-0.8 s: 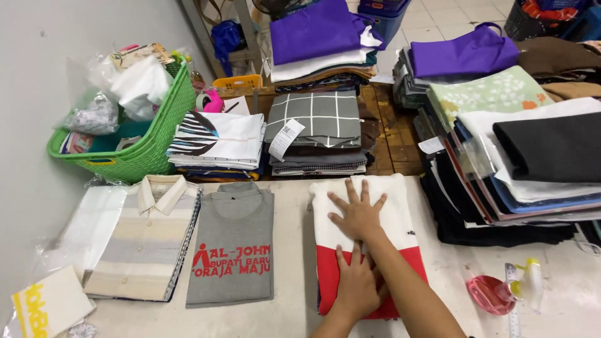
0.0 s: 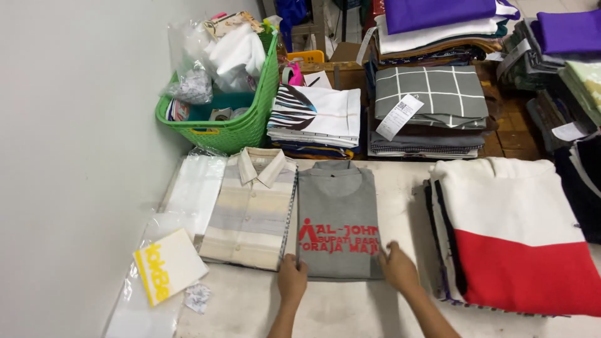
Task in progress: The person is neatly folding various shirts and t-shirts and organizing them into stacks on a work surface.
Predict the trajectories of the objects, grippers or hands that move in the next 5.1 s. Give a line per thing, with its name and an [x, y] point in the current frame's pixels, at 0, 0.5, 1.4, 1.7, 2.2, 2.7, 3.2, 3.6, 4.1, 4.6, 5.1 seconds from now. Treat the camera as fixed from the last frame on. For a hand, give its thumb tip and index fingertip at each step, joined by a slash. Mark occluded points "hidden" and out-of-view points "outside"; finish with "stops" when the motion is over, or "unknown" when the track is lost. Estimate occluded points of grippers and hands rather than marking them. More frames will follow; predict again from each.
grey t-shirt with red lettering: [338, 225] [331, 224] [352, 261] [474, 241] [515, 226] [533, 236] [518, 232] [517, 226] stops
grey polo shirt with small red logo: hidden hidden [340, 210] [340, 210] [340, 210] [340, 210] [340, 210] [340, 210] [335, 220] [335, 259] [404, 287]
left hand: [302, 261]/[297, 259] [308, 253]/[308, 255] [312, 246]/[314, 242] [403, 213]/[396, 203] [470, 244]/[449, 225] [477, 261]/[463, 237] [473, 264]/[452, 237] [443, 308]/[437, 276] [306, 255]/[293, 239] [311, 277]/[305, 266] [334, 259]/[334, 243]
right hand: [379, 252]/[388, 250] [371, 274]/[373, 282] [387, 247]/[383, 250] [523, 219]/[515, 218] [559, 248]/[559, 234] [600, 269]/[600, 253] [592, 274]/[583, 261] [489, 219]/[502, 189] [368, 250]/[377, 228] [360, 282]/[368, 270] [468, 274]/[451, 254]

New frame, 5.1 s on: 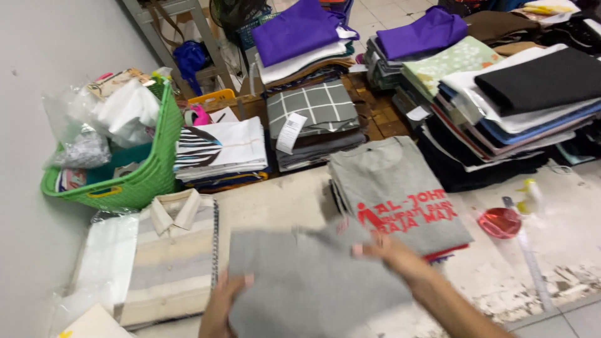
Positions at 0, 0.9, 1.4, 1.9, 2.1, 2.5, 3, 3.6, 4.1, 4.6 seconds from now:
grey polo shirt with small red logo: [315, 280] [396, 201] [398, 200] [391, 197] stops
cream striped button-up shirt bundle: [171, 260] [171, 260] [171, 260] [171, 260] [171, 260] [171, 260] [175, 258] [215, 268] [243, 285] [360, 176]
left hand: [251, 277]/[253, 262] [368, 228]/[347, 211] [381, 240]/[355, 221] [439, 229]/[433, 204] [437, 237]/[432, 210] [409, 286]/[413, 258] [184, 319]/[191, 286] [187, 313]/[169, 304] [210, 300]/[222, 299] [310, 193]/[295, 173]
right hand: [353, 249]/[343, 237] [449, 205]/[445, 193] [459, 210]/[454, 200] [399, 148]/[400, 120] [371, 173]/[371, 151] [371, 175]/[376, 150] [253, 278]/[256, 265] [247, 280]/[256, 274] [270, 287]/[276, 272] [406, 179]/[401, 144]

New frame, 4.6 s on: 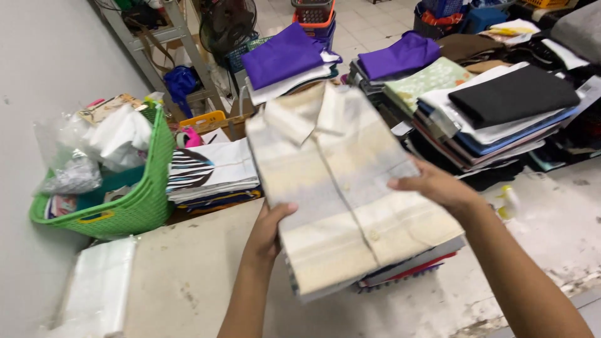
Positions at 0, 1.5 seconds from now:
cream striped button-up shirt bundle: [346, 188] [433, 196]
left hand: [299, 206]/[285, 188] [396, 236]/[380, 204]
right hand: [387, 189]/[381, 157] [437, 162]/[431, 114]

